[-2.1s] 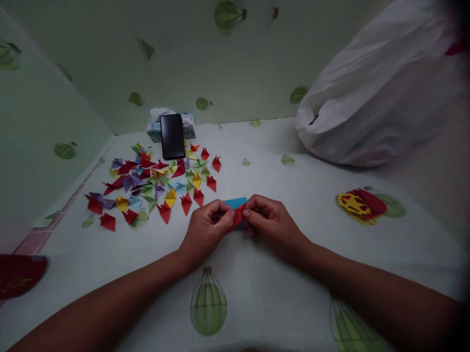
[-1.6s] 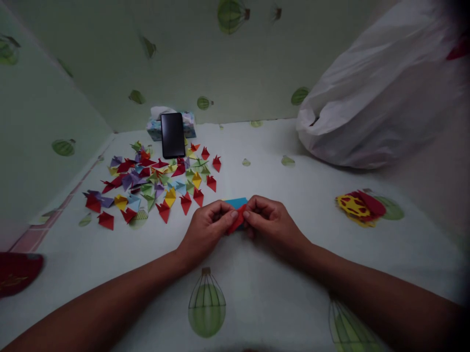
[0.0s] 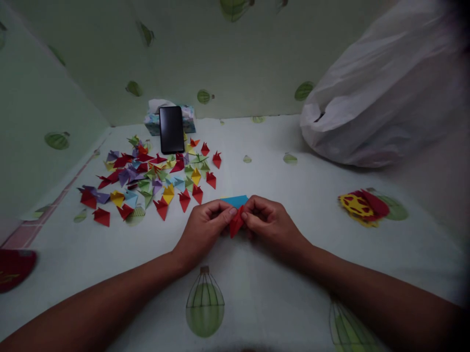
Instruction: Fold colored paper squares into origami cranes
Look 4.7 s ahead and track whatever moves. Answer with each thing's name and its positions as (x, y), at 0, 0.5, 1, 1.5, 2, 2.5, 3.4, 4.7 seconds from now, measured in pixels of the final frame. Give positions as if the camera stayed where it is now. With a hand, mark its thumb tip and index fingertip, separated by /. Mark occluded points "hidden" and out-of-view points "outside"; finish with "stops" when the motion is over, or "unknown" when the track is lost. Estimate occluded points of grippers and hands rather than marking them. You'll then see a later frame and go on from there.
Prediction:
red folded origami paper: (236, 223) (236, 227) (236, 228) (235, 228) (236, 232) (239, 222) (238, 211) (240, 212)
left hand: (239, 209)/(238, 220) (240, 211)/(238, 219) (241, 211)/(236, 220) (241, 213)/(235, 220) (245, 218)/(239, 222) (246, 217)/(233, 205) (238, 207)/(227, 197) (240, 209)/(236, 210)

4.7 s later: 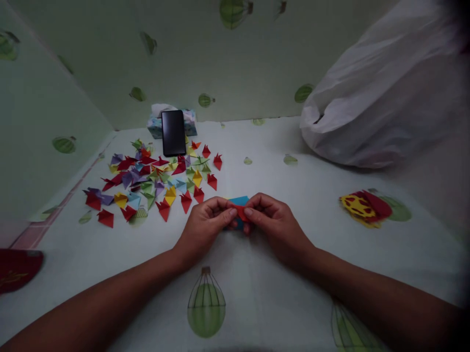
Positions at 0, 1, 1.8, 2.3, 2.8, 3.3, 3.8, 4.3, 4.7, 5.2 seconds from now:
red folded origami paper: (240, 213) (247, 226) (248, 228) (247, 226) (247, 227) (247, 228) (248, 229) (249, 228) (249, 229) (245, 225)
left hand: (240, 209)/(237, 211) (244, 219)/(238, 221) (242, 217)/(237, 220) (243, 217)/(237, 220) (244, 217)/(237, 220) (245, 217)/(238, 221) (241, 215)/(239, 221) (242, 216)/(239, 222) (241, 216)/(239, 222) (240, 213)/(237, 218)

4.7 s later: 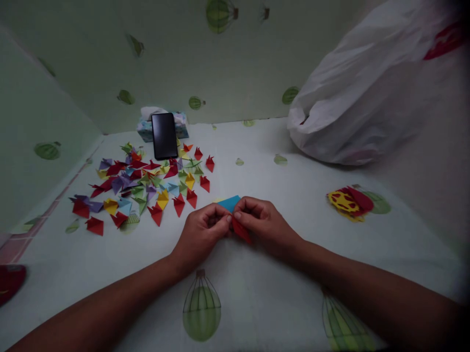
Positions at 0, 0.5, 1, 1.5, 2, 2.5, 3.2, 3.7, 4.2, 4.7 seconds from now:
red folded origami paper: (241, 230) (237, 226) (233, 218) (232, 212) stops
left hand: (233, 217)/(232, 223) (232, 214)/(229, 219) (230, 212)/(228, 216) (228, 210)/(224, 213) (229, 212)/(225, 214) (230, 212)/(223, 211) (229, 211)/(222, 207) (229, 212)/(222, 210) (227, 212)/(221, 211) (225, 211)/(218, 205)
right hand: (232, 215)/(240, 220) (234, 213)/(238, 218) (234, 216)/(237, 215) (234, 215)/(239, 208) (235, 215)/(236, 216) stops

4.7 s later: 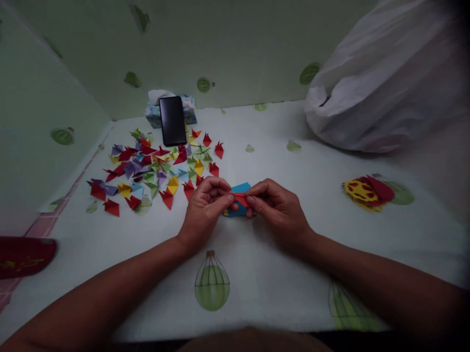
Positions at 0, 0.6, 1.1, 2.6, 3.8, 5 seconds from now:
red folded origami paper: (240, 199) (243, 201) (242, 197) (242, 202) (246, 218) (242, 200)
left hand: (236, 196)/(228, 190) (237, 189)/(235, 200) (236, 188)/(237, 198) (240, 193)/(239, 200) (244, 203)/(238, 208) (241, 192)/(236, 204)
right hand: (247, 198)/(250, 201) (250, 200)/(249, 202) (250, 197)/(249, 203) (243, 197)/(250, 208) (243, 203)/(250, 211) (244, 195)/(247, 209)

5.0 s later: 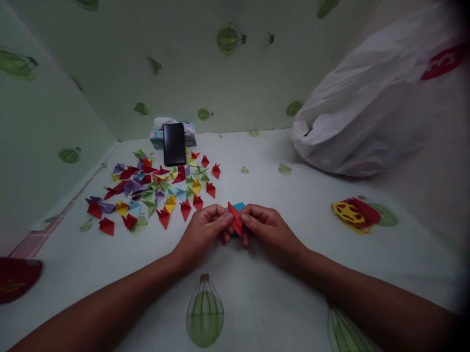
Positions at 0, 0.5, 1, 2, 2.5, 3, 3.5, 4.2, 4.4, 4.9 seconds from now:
red folded origami paper: (236, 220) (237, 221) (235, 218) (235, 220) (241, 237) (238, 230) (242, 222) (239, 224) (235, 226) (234, 226)
left hand: (236, 212)/(231, 224) (238, 216)/(233, 225) (236, 213)/(231, 223) (240, 218)/(235, 225) (246, 232)/(239, 236) (246, 227)/(239, 234) (243, 223)/(236, 231) (244, 222)/(234, 233) (245, 227)/(230, 234) (241, 223)/(230, 231)
right hand: (239, 215)/(241, 229) (238, 217)/(245, 230) (237, 218)/(241, 229) (239, 217)/(243, 230) (237, 222)/(244, 228) (237, 219)/(246, 226) (244, 211)/(251, 221) (241, 214)/(247, 225) (235, 219)/(245, 230) (234, 218)/(245, 231)

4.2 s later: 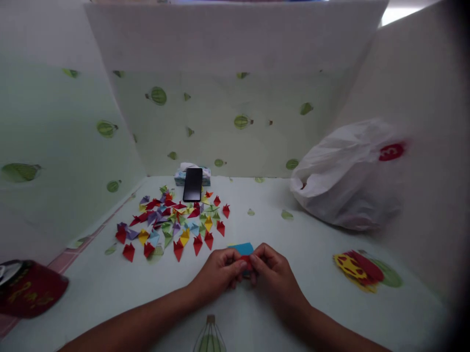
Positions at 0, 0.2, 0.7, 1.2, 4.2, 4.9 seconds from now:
red folded origami paper: (247, 263) (243, 265) (242, 265) (243, 263) (246, 253) (253, 244)
left hand: (251, 261)/(242, 272) (252, 265)/(238, 272) (248, 262)/(238, 269) (247, 259)/(237, 267) (235, 249)/(235, 261) (240, 257)/(245, 273)

